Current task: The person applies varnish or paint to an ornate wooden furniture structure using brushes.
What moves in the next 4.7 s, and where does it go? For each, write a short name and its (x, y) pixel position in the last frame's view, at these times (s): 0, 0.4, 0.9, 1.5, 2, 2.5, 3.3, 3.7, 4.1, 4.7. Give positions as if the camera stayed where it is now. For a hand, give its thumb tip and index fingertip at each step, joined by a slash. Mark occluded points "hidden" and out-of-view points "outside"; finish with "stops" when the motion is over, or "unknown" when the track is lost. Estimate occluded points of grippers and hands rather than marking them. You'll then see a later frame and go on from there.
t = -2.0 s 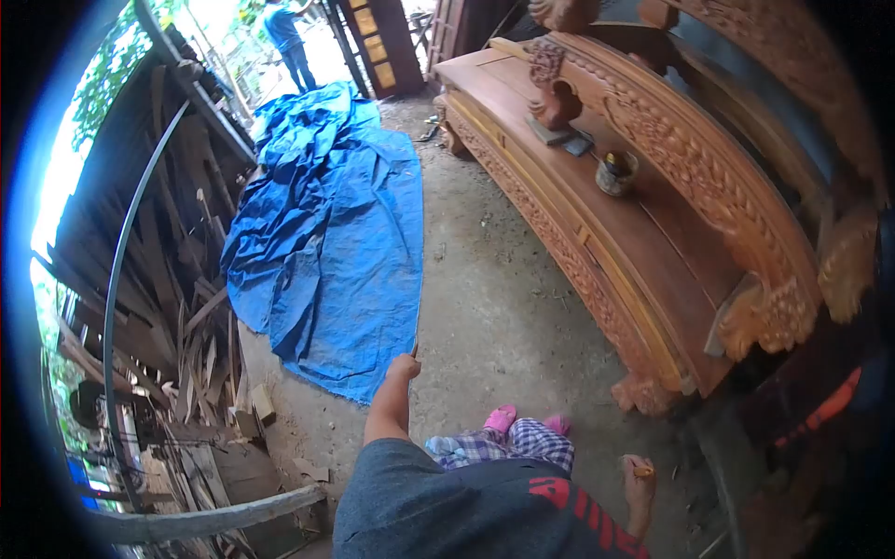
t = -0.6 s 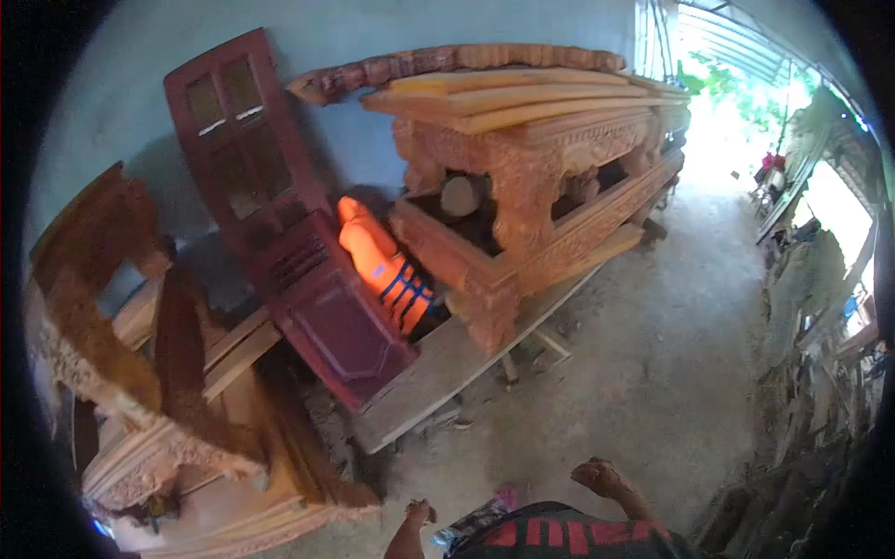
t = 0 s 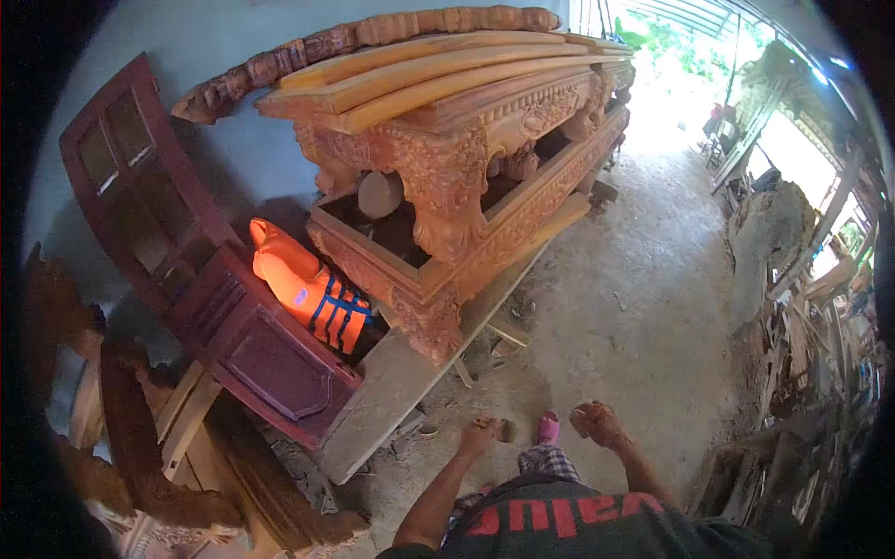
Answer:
orange-handled paintbrush with pale bristles: (582, 418) (595, 344) (546, 239) (500, 217) (503, 212) (513, 211) stops
brown-handled paintbrush with dark bristles: (498, 429) (485, 399) (467, 363) (474, 379) outside hidden hidden hidden hidden hidden
left hand: (492, 418)/(496, 425) (488, 399)/(486, 400) (472, 361)/(470, 368) (471, 372)/(473, 378) outside unknown
right hand: (581, 410)/(580, 416) (596, 341)/(593, 347) (551, 229)/(551, 239) (498, 205)/(501, 213) (495, 205)/(497, 212) (500, 212)/(501, 218) (497, 226)/(497, 231) (500, 226)/(500, 230) (503, 224)/(501, 228) (512, 218)/(509, 221)

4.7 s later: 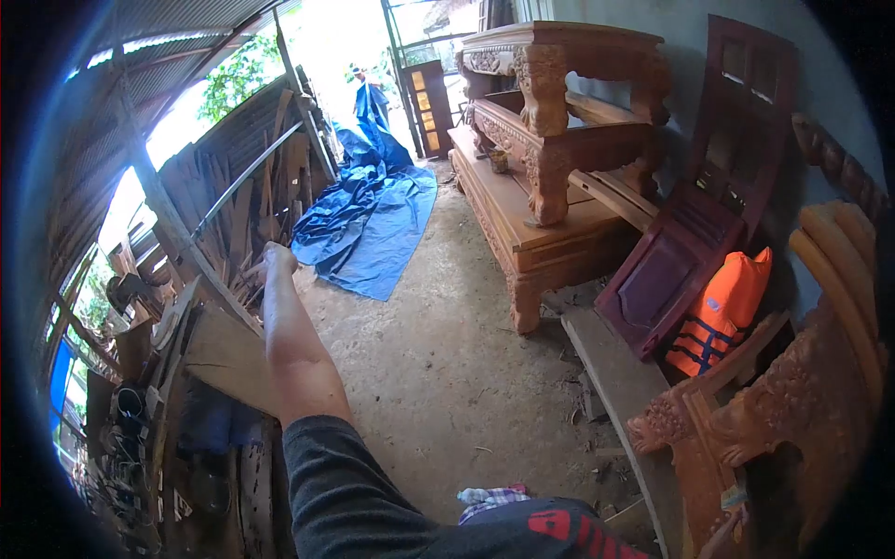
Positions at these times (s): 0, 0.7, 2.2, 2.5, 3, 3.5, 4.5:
orange-handled paintbrush with pale bristles: (736, 507) (730, 513) (726, 515) (727, 515) (727, 515) (727, 514) (702, 532)
brown-handled paintbrush with dark bristles: (393, 172) (578, 82) (486, 415) (480, 428) (481, 439) (471, 451) (465, 497)
left hand: (286, 251)/(270, 249) (571, 103)/(562, 74) (481, 428)/(482, 417) (477, 443)/(480, 422) (481, 454)/(476, 456) (478, 464)/(472, 467) (475, 498)/(471, 502)
right hand: (729, 503)/(727, 504) (733, 507)/(734, 504) (725, 517)/(723, 516) (727, 518)/(727, 514) (727, 519)/(728, 515) (728, 518)/(728, 514) (708, 527)/(703, 528)

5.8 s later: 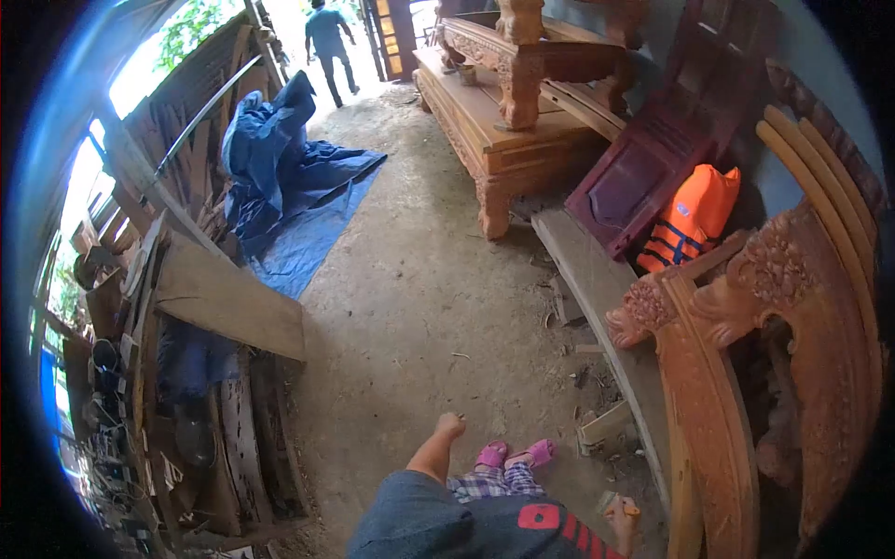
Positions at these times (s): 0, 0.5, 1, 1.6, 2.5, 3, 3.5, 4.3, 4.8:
orange-handled paintbrush with pale bristles: (620, 506) (647, 510) (718, 553) (745, 431) (739, 395) (759, 538) hidden hidden hidden
brown-handled paintbrush with dark bristles: (460, 419) (506, 418) (724, 461) (686, 323) (717, 365) (738, 424) (785, 453) (842, 417) (802, 287)
left hand: (464, 421)/(456, 423) (520, 421)/(511, 423) (723, 458)/(724, 456) (678, 323)/(680, 316) (717, 372)/(722, 369) (727, 430)/(733, 428) (778, 448)/(780, 447) (823, 430)/(830, 423) (791, 278)/(794, 276)
right hand: (619, 497)/(613, 504) (650, 504)/(643, 507) (725, 551)/(717, 549) (747, 427)/(744, 428) (737, 395)/(739, 393) (758, 534)/(762, 534) unknown

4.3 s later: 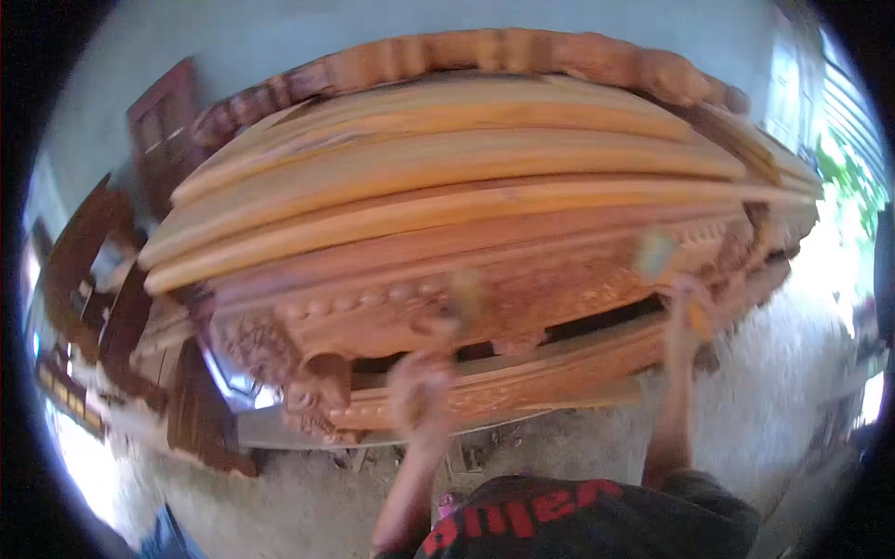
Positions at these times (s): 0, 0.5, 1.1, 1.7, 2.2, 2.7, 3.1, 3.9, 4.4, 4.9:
orange-handled paintbrush with pale bristles: (673, 279) (419, 307) (339, 307) (226, 259) (586, 198) (609, 189) (773, 222) (748, 253) (778, 230) (668, 273)
brown-handled paintbrush with dark bristles: (450, 319) (247, 371) (179, 378) (128, 325) (370, 334) (408, 284) (427, 279) (456, 268) (445, 274) (417, 281)
left hand: (439, 377)/(437, 359) (231, 391)/(231, 382) (175, 404)/(179, 395) (133, 339)/(132, 330) (354, 349)/(360, 339) (359, 297)/(356, 284) (423, 291)/(397, 257) (467, 232)/(435, 208) (445, 240)/(417, 212) (400, 285)/(377, 257)
right hand: (681, 289)/(674, 287) (407, 322)/(406, 313) (343, 316)/(345, 303) (224, 258)/(230, 250) (597, 201)/(588, 190) (622, 196)/(610, 190) (759, 213)/(756, 213) (730, 263)/(738, 250) (767, 233)/(769, 231) (673, 286)/(664, 284)

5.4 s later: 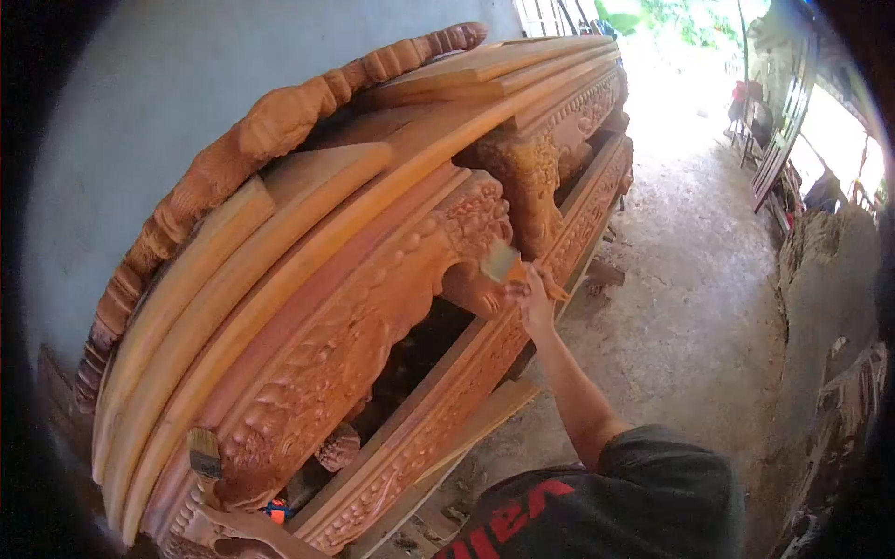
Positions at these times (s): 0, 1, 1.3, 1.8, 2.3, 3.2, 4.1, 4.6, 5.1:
orange-handled paintbrush with pale bristles: (517, 273) (524, 219) (523, 290) (476, 372) (470, 345) (473, 325) (469, 309) (480, 326) (431, 406)
brown-handled paintbrush with dark bristles: (206, 468) (370, 405) (399, 317) (436, 392) (397, 443) (418, 464) (444, 482) (451, 505) (453, 495)
left hand: (217, 499)/(198, 485) (354, 444)/(342, 439) (387, 346)/(381, 341) (434, 393)/(433, 393) (382, 454)/(383, 454) (403, 482)/(406, 478) (429, 502)/(432, 500) (438, 528)/(442, 525) (438, 517)/(442, 515)
right hand: (532, 272)/(526, 269) (540, 216)/(529, 214) (530, 292)/(526, 291) (484, 371)/(476, 366) (483, 357)/(476, 354) (466, 331)/(468, 327) (468, 322)/(467, 317) (478, 330)/(477, 328) (453, 386)/(449, 392)

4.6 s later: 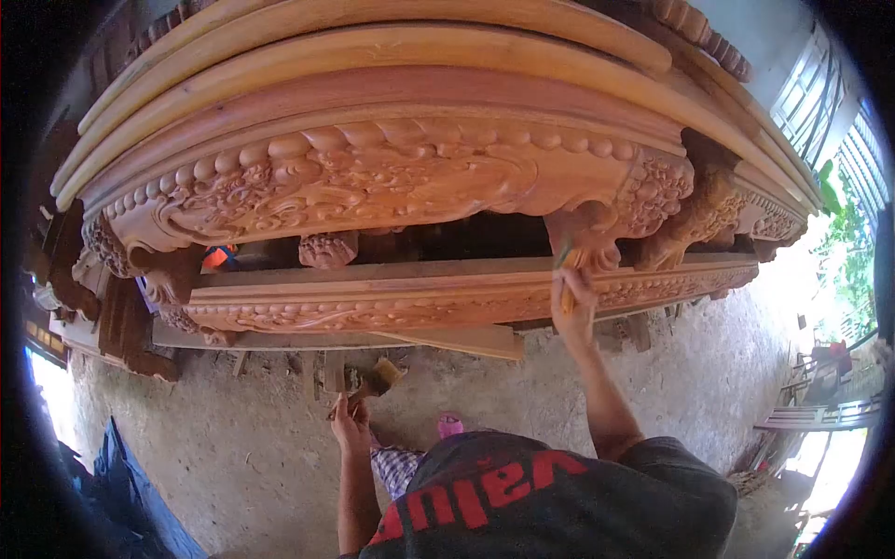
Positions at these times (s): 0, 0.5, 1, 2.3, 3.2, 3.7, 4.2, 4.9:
orange-handled paintbrush with pale bristles: (568, 275) (456, 296) (609, 303) (490, 325) (278, 337) (374, 338) (155, 333) (324, 330)
brown-handled paintbrush with dark bristles: (369, 386) (380, 381) (384, 389) (288, 321) (253, 362) (214, 320) (134, 356) (193, 360)
left hand: (339, 395)/(344, 395) (349, 387)/(354, 389) (354, 389)/(360, 391) (276, 314)/(276, 309) (242, 353)/(245, 355) (207, 320)/(208, 320) (130, 356)/(130, 357) (187, 358)/(186, 356)
right hand: (562, 276)/(563, 274) (493, 299)/(484, 301) (593, 307)/(593, 304) (479, 324)/(482, 320) (275, 348)/(274, 346) (365, 329)/(373, 328) (154, 341)/(152, 337) (317, 331)/(323, 331)

